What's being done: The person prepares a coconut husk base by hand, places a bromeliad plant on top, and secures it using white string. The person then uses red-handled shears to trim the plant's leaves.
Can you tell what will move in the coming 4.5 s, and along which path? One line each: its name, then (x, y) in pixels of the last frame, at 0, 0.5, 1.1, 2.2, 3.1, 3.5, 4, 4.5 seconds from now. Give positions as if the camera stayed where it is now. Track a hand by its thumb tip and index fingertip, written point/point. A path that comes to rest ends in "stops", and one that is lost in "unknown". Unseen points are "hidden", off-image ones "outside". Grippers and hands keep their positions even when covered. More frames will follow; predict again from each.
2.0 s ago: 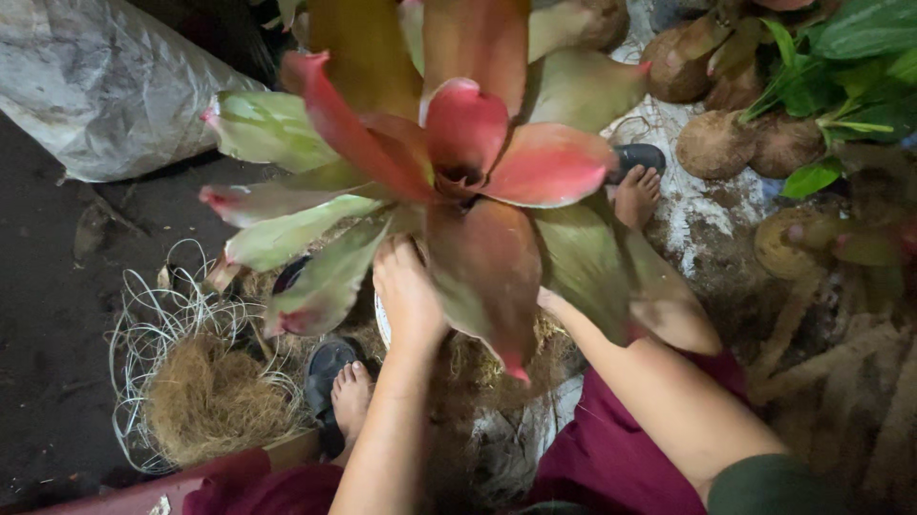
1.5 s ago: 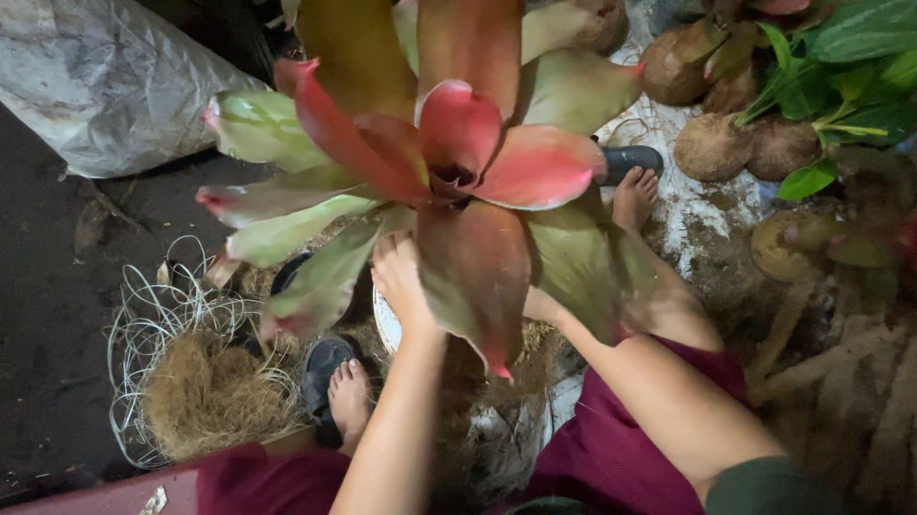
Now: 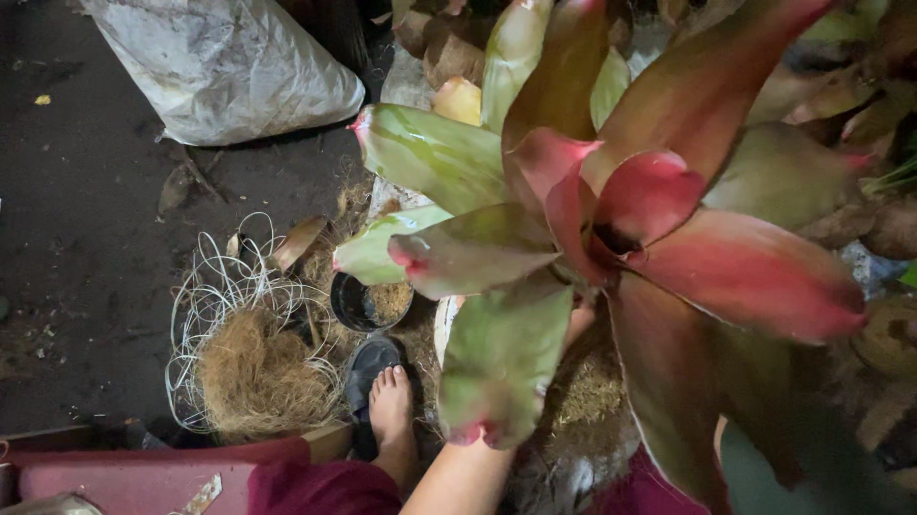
red and green bromeliad plant: (613, 246) (609, 238) (591, 212) (572, 211) (552, 196) (575, 209) (577, 207) (584, 208)
left hand: (597, 326)/(554, 273) (596, 298)/(553, 247) (589, 284)/(529, 222) (543, 269)/(511, 258) (525, 271)/(500, 236) (570, 287)/(516, 229) (567, 286)/(516, 232) (581, 284)/(534, 222)
right hand: (688, 181)/(725, 168) (686, 183)/(718, 172) (693, 183)/(727, 174) (725, 187)/(759, 185) (626, 227)/(641, 207) (584, 249)/(579, 229) (583, 262)/(579, 236) (585, 267)/(581, 235)

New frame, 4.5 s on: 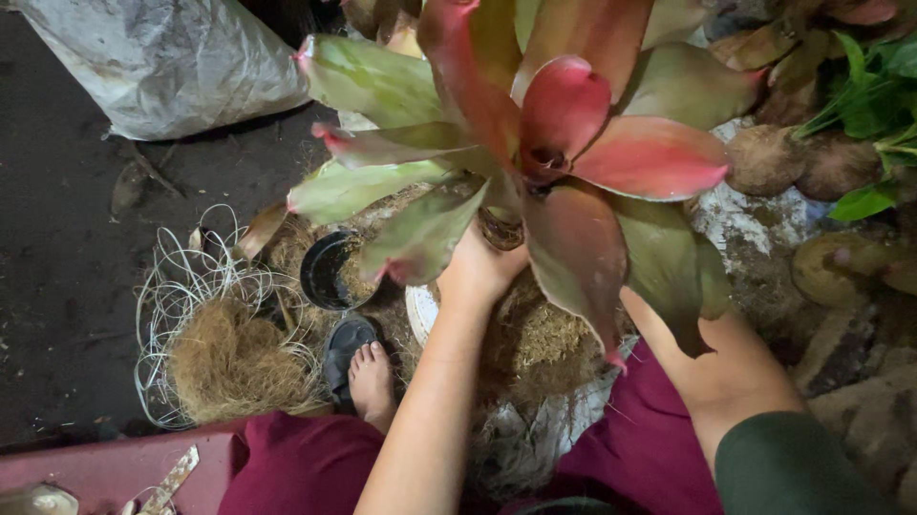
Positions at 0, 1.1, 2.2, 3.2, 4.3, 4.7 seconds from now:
red and green bromeliad plant: (542, 169) (548, 158) (572, 155) (577, 143) (573, 156) (553, 156)
brown coconut husk fiber base: (530, 329) (530, 329) (505, 304) (522, 298) (522, 295) (543, 312)
left hand: (542, 237)/(493, 182) (510, 255)/(483, 198) (434, 218)/(429, 203) (479, 224)/(455, 208) (481, 221)/(474, 186) (537, 236)/(487, 185)
right hand: (548, 230)/(543, 201) (520, 239)/(520, 188) (513, 227)/(519, 176) (506, 229)/(505, 186) (505, 238)/(502, 187) (515, 226)/(540, 161)

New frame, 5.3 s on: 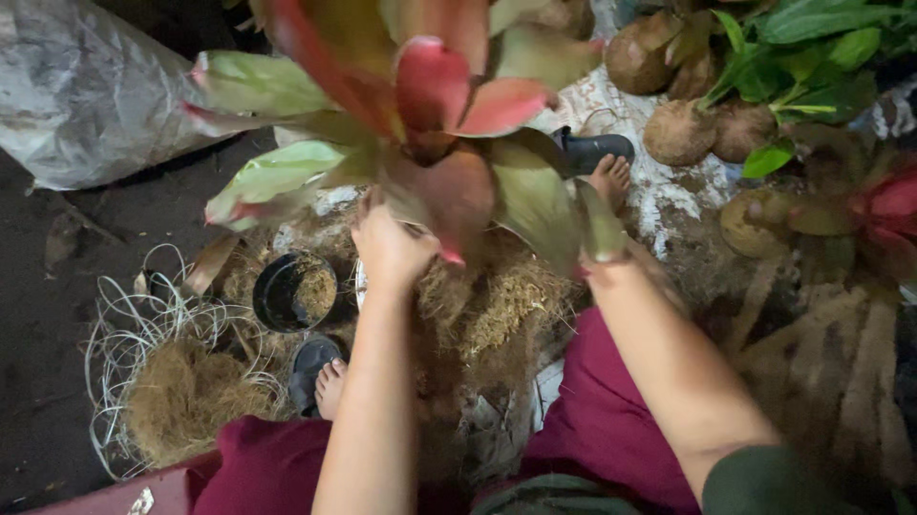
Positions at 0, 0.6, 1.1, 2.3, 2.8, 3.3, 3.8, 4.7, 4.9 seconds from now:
red and green bromeliad plant: (424, 143) (396, 138) (377, 139) (375, 137) (409, 142) (404, 140) (407, 149) (417, 141) (434, 113)
brown coconut husk fiber base: (484, 292) (472, 283) (465, 294) (465, 289) (462, 319) (468, 311) (467, 311) (462, 308) (450, 291)
left hand: (426, 235)/(392, 195) (446, 214)/(410, 186) (435, 218)/(419, 183) (440, 216)/(408, 179) (458, 240)/(428, 190) (459, 243)/(432, 201) (459, 245)/(442, 205) (397, 229)/(395, 211) (328, 255)/(308, 238)
right hand: (538, 191)/(546, 141) (546, 298)/(540, 262) (484, 290)/(480, 244) (469, 289)/(494, 212) (462, 278)/(459, 225) (493, 269)/(492, 192) (456, 257)/(439, 191) (443, 249)/(447, 182) (430, 226)/(443, 166)

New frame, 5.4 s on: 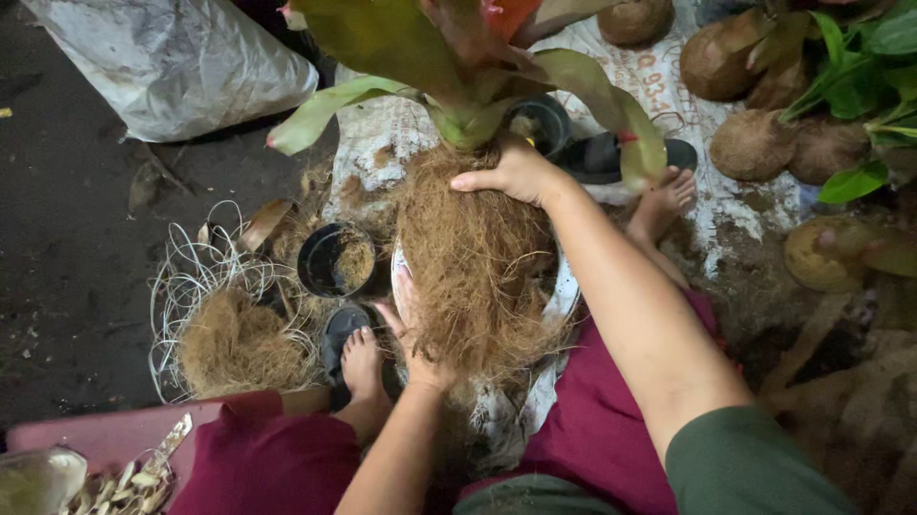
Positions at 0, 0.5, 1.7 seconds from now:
brown coconut husk fiber base: (473, 265) (478, 244) (484, 245)
left hand: (482, 334)/(426, 277) (496, 289)/(399, 235) (490, 241)/(417, 134)

